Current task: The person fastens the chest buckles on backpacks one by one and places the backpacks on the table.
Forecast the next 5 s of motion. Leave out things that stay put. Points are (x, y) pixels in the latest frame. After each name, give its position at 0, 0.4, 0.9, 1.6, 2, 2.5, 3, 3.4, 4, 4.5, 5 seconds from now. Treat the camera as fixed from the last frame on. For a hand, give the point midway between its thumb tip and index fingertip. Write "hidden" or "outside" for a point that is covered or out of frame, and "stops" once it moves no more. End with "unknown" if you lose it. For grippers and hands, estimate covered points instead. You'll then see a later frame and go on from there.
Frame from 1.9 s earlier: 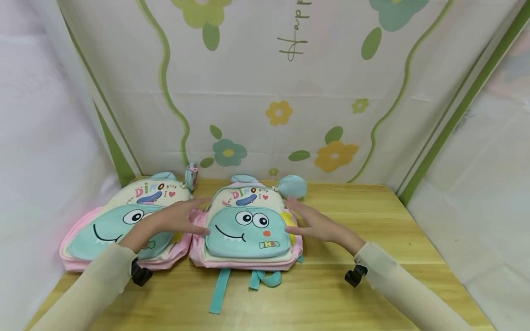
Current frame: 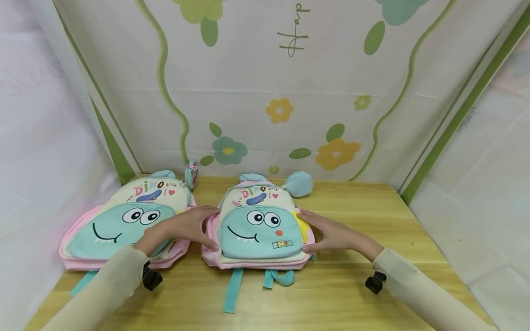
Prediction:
pink and teal dinosaur backpack: (258, 228) (274, 228) (285, 228) (289, 228) (289, 228) (289, 228) (289, 228) (289, 228) (290, 222) (294, 213) (294, 209)
left hand: (218, 228) (236, 228) (247, 228) (251, 228) (251, 227) (262, 232) unknown
right hand: (300, 233) (317, 233) (328, 233) (331, 233) (332, 232) (336, 237) (336, 241) (335, 240) (335, 224) (326, 193) (313, 179)

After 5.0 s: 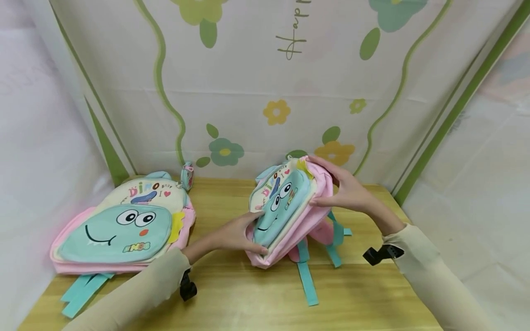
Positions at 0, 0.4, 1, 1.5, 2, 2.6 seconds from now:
pink and teal dinosaur backpack: (291, 210) (292, 206) (275, 206) (267, 207) (264, 207) (257, 207)
left hand: (266, 232) (282, 235) (261, 209) (255, 164) (255, 169) (243, 171)
right hand: (311, 181) (289, 172) (262, 173) (256, 172) (262, 178) (285, 183)

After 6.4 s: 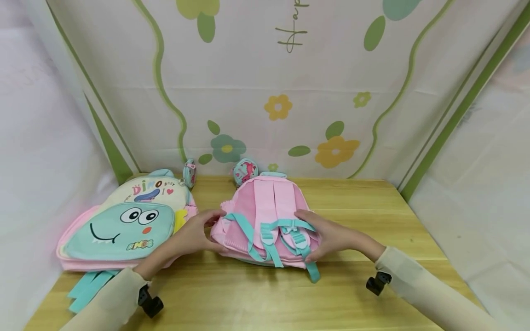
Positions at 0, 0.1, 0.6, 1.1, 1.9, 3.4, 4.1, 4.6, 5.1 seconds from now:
left hand: (226, 232) (227, 233) (232, 239) (231, 240) (230, 237) (298, 227) (288, 219) (268, 218) (257, 223)
right hand: (301, 237) (301, 238) (306, 236) (309, 238) (314, 237) stops

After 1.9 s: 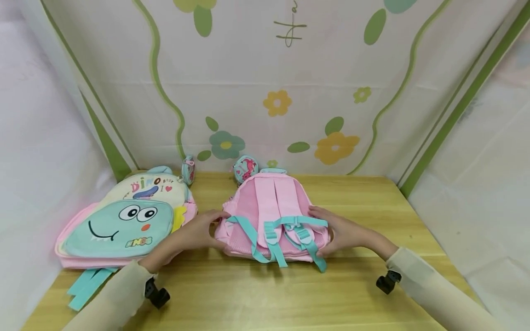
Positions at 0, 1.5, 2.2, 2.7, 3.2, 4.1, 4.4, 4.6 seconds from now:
left hand: (230, 234) (298, 224) (288, 216) (268, 215) (257, 220) (260, 215) (263, 211) (264, 209)

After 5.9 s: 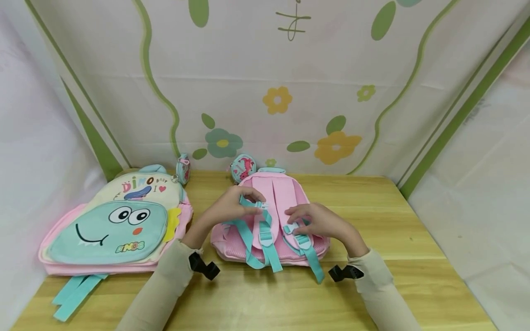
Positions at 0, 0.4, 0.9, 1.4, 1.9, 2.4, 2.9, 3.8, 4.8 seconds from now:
right hand: (291, 232) (293, 232) (288, 227) (280, 227) (274, 229) (274, 234) (275, 235) (276, 224) (282, 216)

